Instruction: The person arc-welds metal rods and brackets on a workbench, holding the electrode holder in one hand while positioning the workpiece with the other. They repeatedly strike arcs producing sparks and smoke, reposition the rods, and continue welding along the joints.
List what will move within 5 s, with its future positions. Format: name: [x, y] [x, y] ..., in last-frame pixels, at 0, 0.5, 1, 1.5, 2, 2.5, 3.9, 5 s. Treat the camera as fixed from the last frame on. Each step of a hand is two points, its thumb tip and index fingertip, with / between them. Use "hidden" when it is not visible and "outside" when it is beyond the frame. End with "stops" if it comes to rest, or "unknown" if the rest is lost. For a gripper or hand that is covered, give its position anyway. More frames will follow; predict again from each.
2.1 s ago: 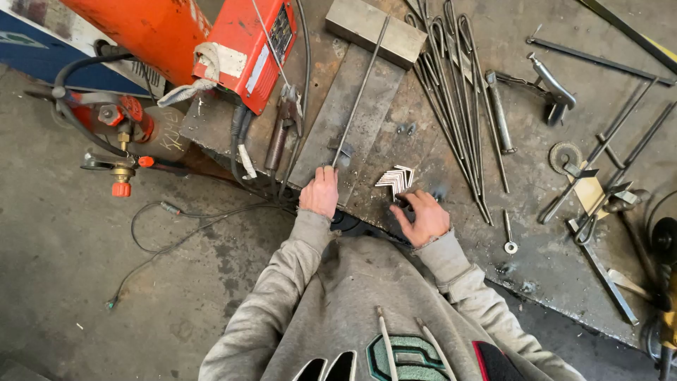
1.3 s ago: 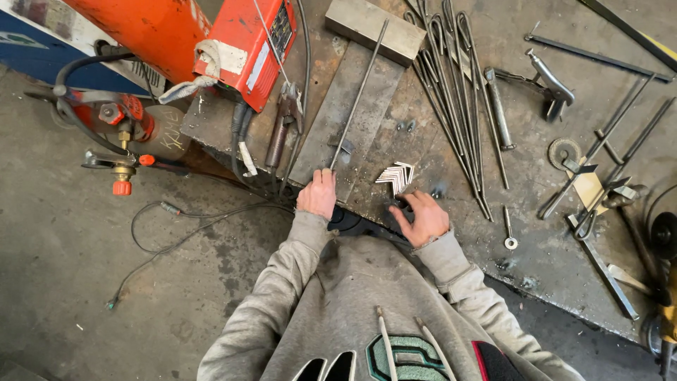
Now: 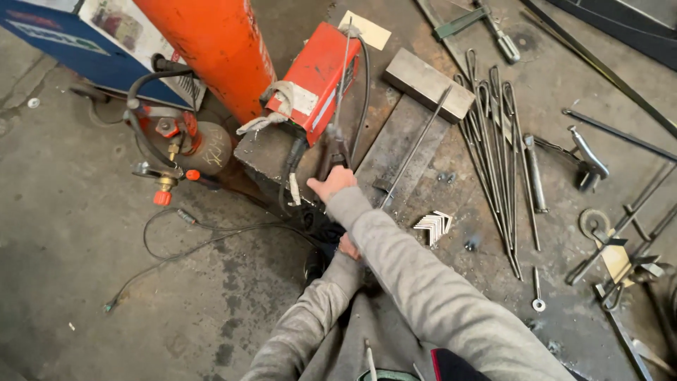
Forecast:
long steel rod with looped end: [405, 164] [406, 234] [247, 372] [381, 192] [401, 158] [399, 155] [404, 152] [404, 153]
electrode holder with welding electrode: [334, 157] [409, 145] [674, 254] [584, 345] [555, 335] [540, 320] [501, 304] [470, 303]
left hand: [371, 237]/[367, 233] [363, 275]/[354, 273] outside/[198, 378] [341, 263]/[328, 253] [369, 212]/[359, 212] [366, 209]/[358, 209] [371, 205]/[362, 205] [370, 204]/[361, 204]
right hand: [310, 182]/[334, 180] [430, 172]/[402, 178] outside/[627, 243] [569, 340]/[557, 326] [530, 339]/[522, 326] [516, 323]/[510, 315] [482, 316]/[476, 304] [457, 304]/[447, 303]

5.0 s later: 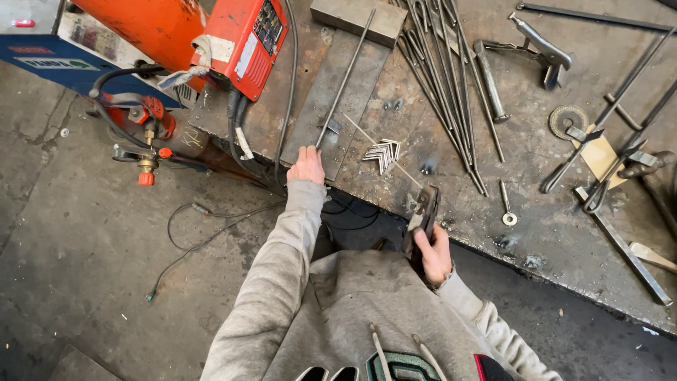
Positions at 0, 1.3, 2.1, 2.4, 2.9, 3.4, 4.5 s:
long steel rod with looped end: [341, 91] [341, 91] [341, 90] [343, 89] [341, 90] [342, 90] [323, 80]
electrode holder with welding electrode: [422, 224] [401, 225] [400, 222] [400, 222] [401, 220] [397, 220] [436, 223]
small metal angle bracket: [331, 126] [331, 126] [331, 126] [331, 126] [331, 126] [331, 126] [353, 104]
right hand: [416, 230]/[411, 233] [390, 229]/[391, 233] [388, 229]/[390, 234] [390, 230]/[390, 233] [391, 229]/[392, 233] [383, 234]/[399, 222] [418, 236]/[428, 237]

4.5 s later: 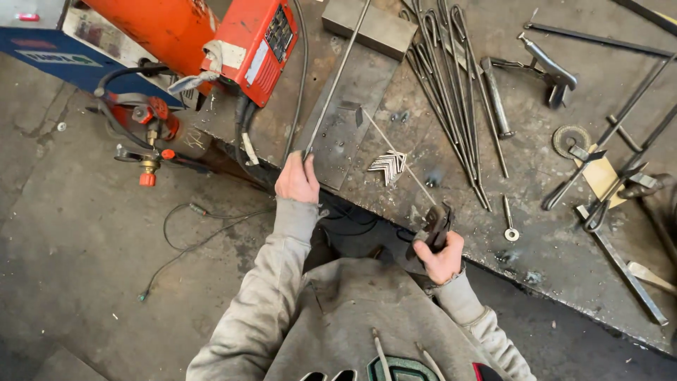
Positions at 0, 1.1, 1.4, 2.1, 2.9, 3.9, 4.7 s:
long steel rod with looped end: [333, 87] [341, 120] [329, 124] stops
electrode holder with welding electrode: [434, 231] [492, 259] [495, 267] [502, 265] [507, 270] [544, 276] [524, 272]
small metal angle bracket: [354, 110] [404, 99] [396, 103] [408, 96] [376, 100] [349, 97] [326, 123]
left hand: [310, 157]/[305, 156] [354, 146]/[340, 149] [409, 133]/[391, 115] [386, 134]/[369, 136] [383, 125]/[376, 119] [333, 127]/[334, 118] [337, 122]/[338, 127]
right hand: [416, 243]/[426, 244] [478, 272]/[473, 256] [485, 285]/[475, 261] [489, 285]/[479, 261] [488, 294]/[490, 264] [531, 297]/[525, 267] [516, 290]/[504, 265]

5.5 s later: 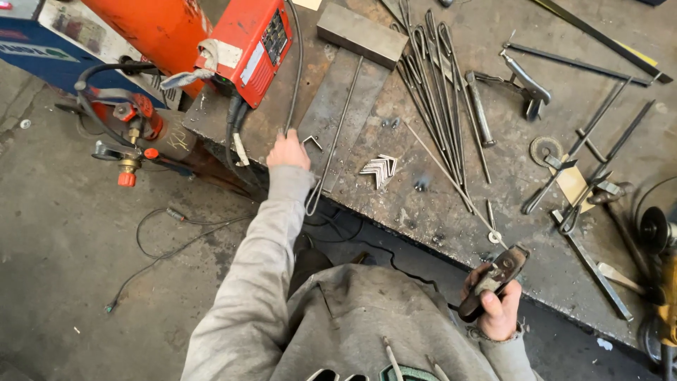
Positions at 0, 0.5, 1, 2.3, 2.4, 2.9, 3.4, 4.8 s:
long steel rod with looped end: [336, 134] [336, 134] [336, 134] [344, 156] [345, 154] [307, 155] [307, 155] [291, 116]
electrode holder with welding electrode: [494, 282] [500, 285] [504, 285] outside outside [523, 380] [522, 356] hidden
small metal angle bracket: [312, 141] [325, 123] [330, 138] [339, 142] stops
left hand: [304, 144]/[294, 138] [309, 134]/[311, 126] [317, 145]/[320, 140] [320, 189]/[315, 192] [314, 192]/[311, 193] [322, 224]/[318, 213] [323, 231]/[320, 217] [329, 196]/[324, 184]
right hand: [487, 297]/[476, 275] [492, 301]/[482, 278] [495, 302]/[482, 284] [491, 379]/outside [484, 377]/outside [492, 368]/outside [496, 348]/[516, 353] unknown

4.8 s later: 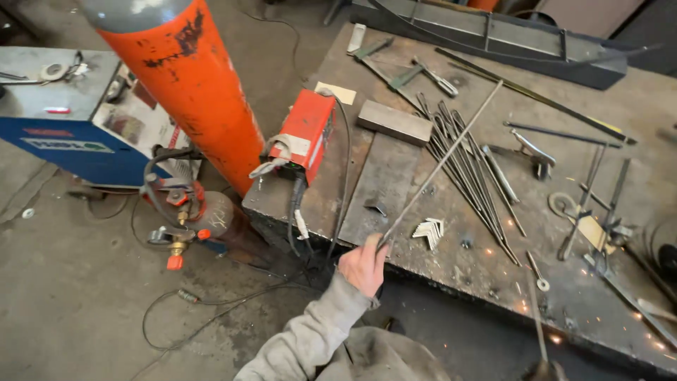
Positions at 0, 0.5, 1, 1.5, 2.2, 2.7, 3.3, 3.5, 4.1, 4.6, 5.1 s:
long steel rod with looped end: [437, 169] [583, 180] [616, 214] [646, 244] [654, 211] [642, 214] [403, 176] [390, 171] [376, 187] stops
electrode holder with welding electrode: hidden [506, 350] [499, 339] [494, 332] [484, 322] [488, 328] [523, 346] [528, 346] [512, 296] [511, 288] [505, 290]
left hand: [386, 247]/[380, 236] [494, 243]/[499, 233] [559, 287]/[571, 270] [567, 268]/[582, 253] [544, 253]/[561, 233] [545, 254]/[556, 237] [362, 244]/[359, 230] [350, 254]/[345, 243] [359, 237]/[351, 232] [361, 235]/[352, 231] [364, 238]/[357, 236]

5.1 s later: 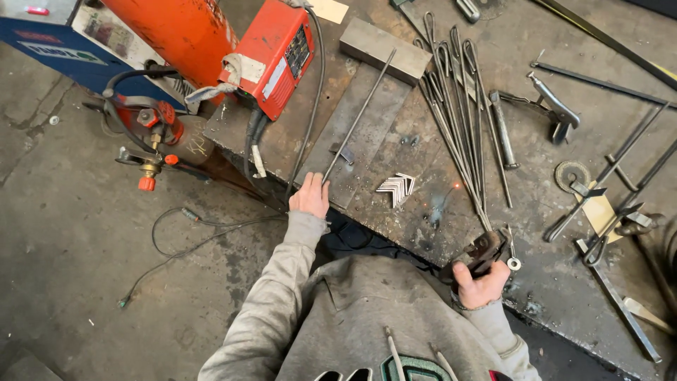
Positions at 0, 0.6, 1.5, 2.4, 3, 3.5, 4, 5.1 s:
electrode holder with welding electrode: [477, 257] [475, 256] [470, 252] [437, 253] [418, 245] [415, 242] [414, 241] [408, 240]
right hand: [457, 265]/[477, 252] [453, 268]/[469, 259] [446, 267]/[464, 261] [421, 267]/[434, 260] [403, 261]/[416, 254] [399, 257]/[415, 254] [398, 257]/[411, 253] [395, 256]/[406, 248]

